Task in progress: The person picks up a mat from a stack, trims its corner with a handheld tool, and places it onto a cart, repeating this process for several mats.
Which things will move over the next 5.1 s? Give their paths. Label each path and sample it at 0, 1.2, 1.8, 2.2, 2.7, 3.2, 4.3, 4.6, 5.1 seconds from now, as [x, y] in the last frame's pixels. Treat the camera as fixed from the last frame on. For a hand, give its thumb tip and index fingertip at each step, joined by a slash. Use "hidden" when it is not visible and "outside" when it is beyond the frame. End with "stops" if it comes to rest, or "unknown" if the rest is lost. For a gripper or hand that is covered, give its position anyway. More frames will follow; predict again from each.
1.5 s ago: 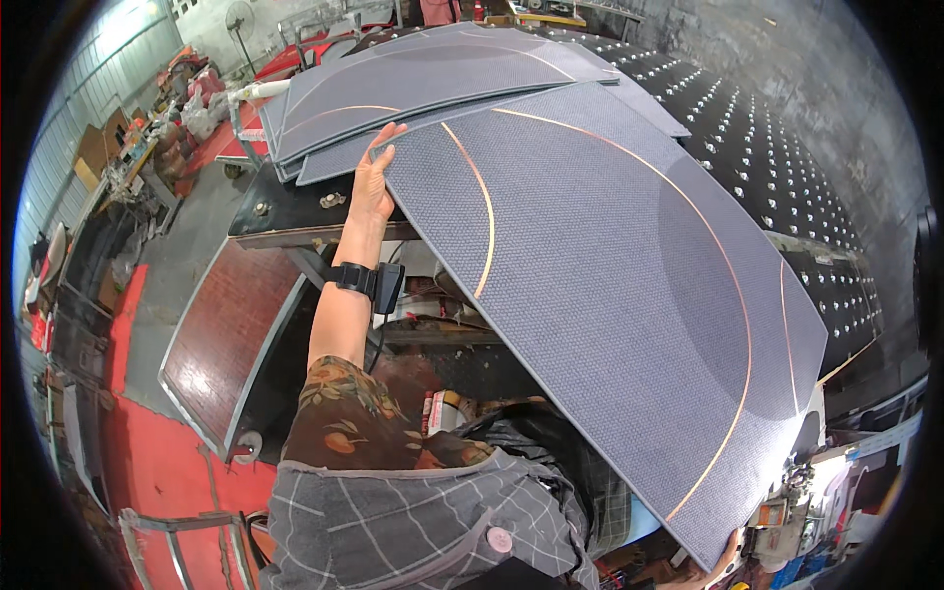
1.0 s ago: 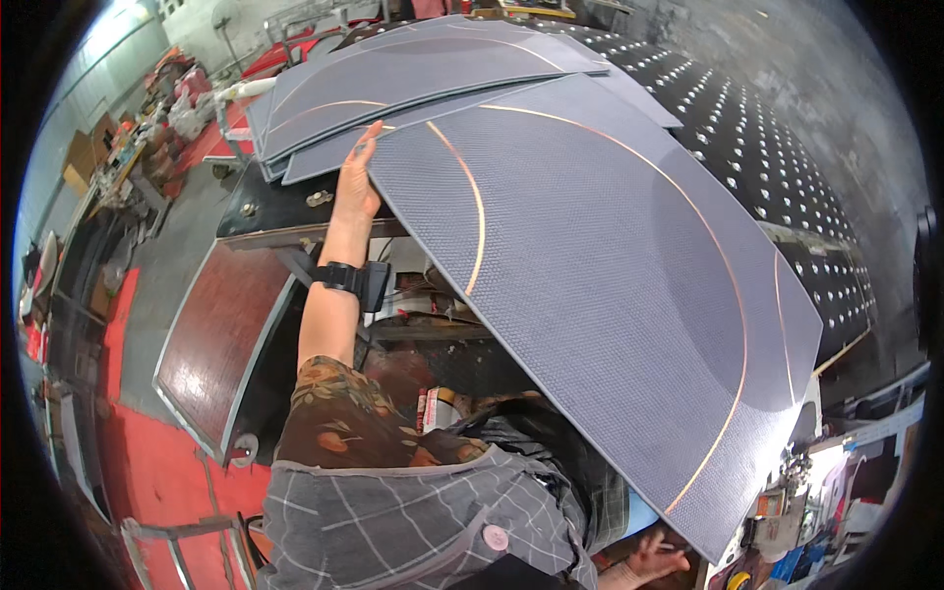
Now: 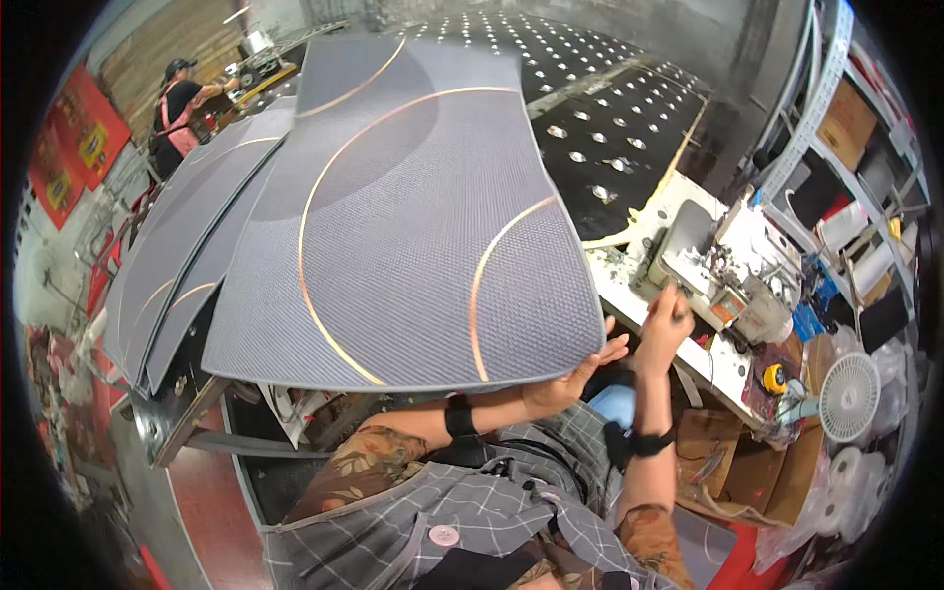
gray mat with gold arcs: [391, 199] [471, 237] [458, 268] [462, 264] [484, 251] [525, 216] [592, 157] [613, 144] [627, 128]
small black trimming tool: [679, 310] [690, 328] [691, 324] [692, 320] [698, 309] [700, 304] [699, 314] [699, 316] [664, 305]
left hand: [597, 355]/[613, 330] [263, 298]/[264, 273] [281, 397]/[287, 368] [263, 336]/[279, 327] [275, 314]/[286, 311] [315, 255]/[330, 256] [420, 152]/[422, 152] [452, 129]/[452, 130] [485, 112]/[485, 111]
right hand: [665, 286]/[651, 307] [687, 309]/[674, 310] [676, 306]/[668, 313] [677, 304]/[670, 308] [685, 292]/[678, 297] [689, 289]/[681, 297] [687, 300]/[684, 315] [687, 302]/[684, 316] [670, 311]/[686, 275]

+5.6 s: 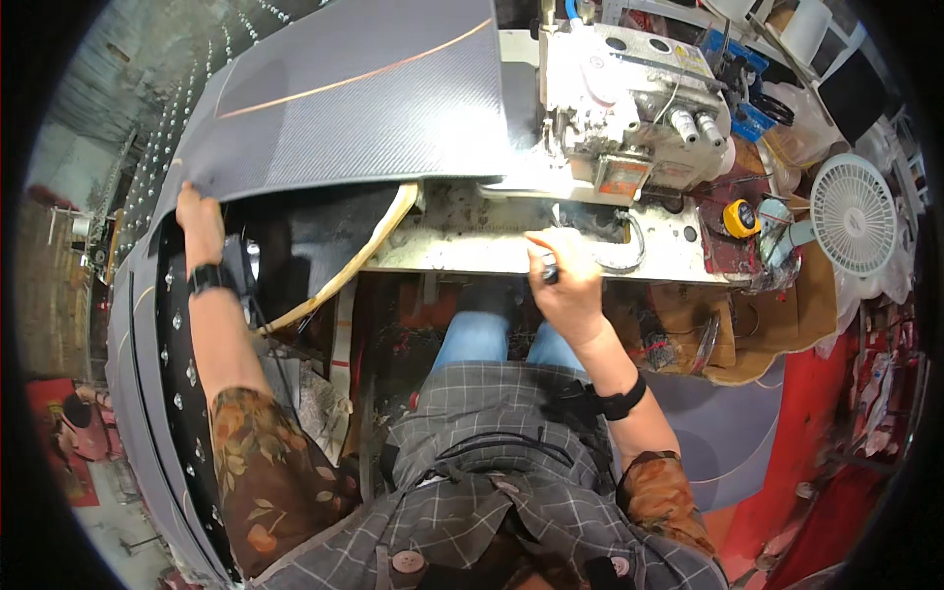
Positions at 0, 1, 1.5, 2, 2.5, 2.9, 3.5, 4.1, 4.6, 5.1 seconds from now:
gray mat with gold arcs: [317, 62] [207, 233] [218, 225] [223, 226] [224, 226] [223, 224] [194, 262] [208, 315] [224, 286] [217, 277]
small black trimming tool: [549, 270] [497, 241] [471, 210] [470, 209] [469, 209] [491, 226] [535, 213] [438, 450] [437, 284] [446, 97]
left hand: [206, 192]/[202, 176] [456, 206]/[455, 196] [445, 197]/[454, 189] [443, 198]/[452, 189] [445, 200]/[454, 191] [444, 201]/[453, 190] [451, 234]/[441, 194] [293, 243]/[291, 210] [458, 86]/[447, 90] [423, 87]/[433, 45]
right hand: [533, 250]/[536, 231] [514, 211]/[486, 237] [485, 191]/[466, 218] [482, 187]/[463, 216] [476, 189]/[461, 218] [500, 200]/[481, 232] [506, 203]/[500, 199] [426, 474]/[437, 458] [496, 243]/[501, 245] [448, 75]/[437, 107]

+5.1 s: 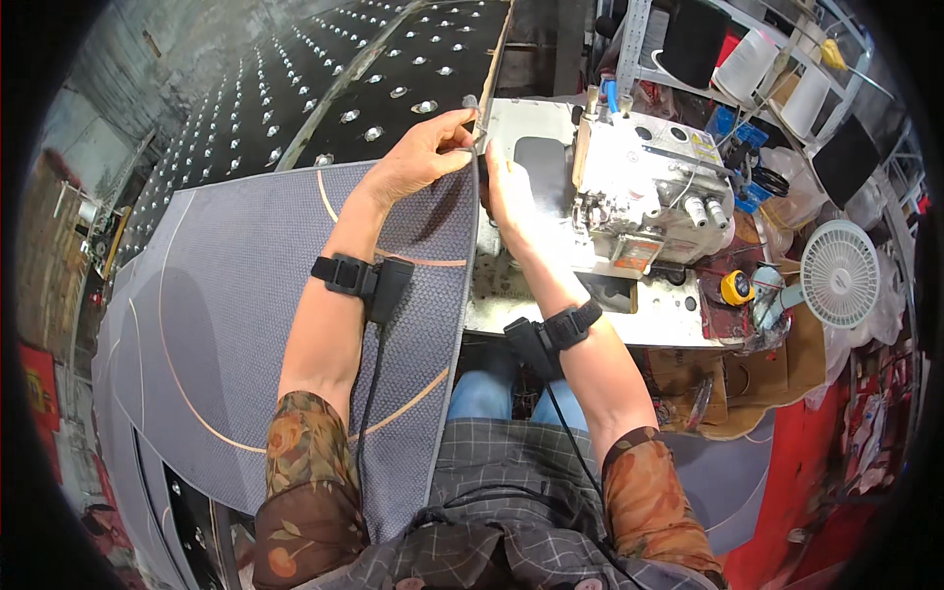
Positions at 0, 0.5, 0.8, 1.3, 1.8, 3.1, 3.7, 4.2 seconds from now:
small black trimming tool: [484, 167] [484, 157] [484, 156] [490, 165] [514, 212] [475, 159] [484, 162] [498, 177]
left hand: [468, 155]/[478, 114] [470, 153]/[462, 136] [471, 155]/[468, 145] [473, 155]/[474, 149] [468, 161]/[468, 160] [460, 162]/[480, 123] [462, 160]/[466, 149] [455, 160]/[456, 152]
right hand: [490, 146]/[473, 174] [499, 141]/[488, 166] [496, 143]/[486, 164] [507, 147]/[490, 169] [484, 212]/[488, 223] [491, 141]/[470, 158] [494, 140]/[475, 160] [476, 180]/[487, 178]

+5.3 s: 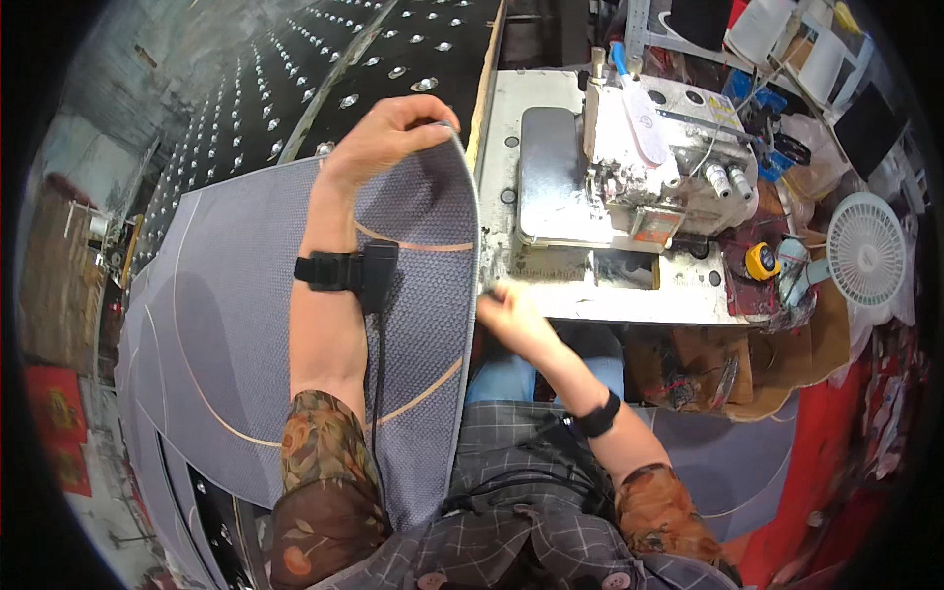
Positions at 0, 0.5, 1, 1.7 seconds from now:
gray mat with gold arcs: [248, 307] [247, 346] [240, 367] [192, 412]
small black trimming tool: [493, 295] [522, 257] [390, 115] [869, 273]
left hand: [447, 129]/[448, 132] [257, 291]/[238, 270] [314, 497]/[314, 485] [298, 508]/[287, 496]
right hand: [478, 291]/[481, 298] [496, 249]/[497, 244] [377, 126]/[402, 110] [794, 216]/[768, 162]

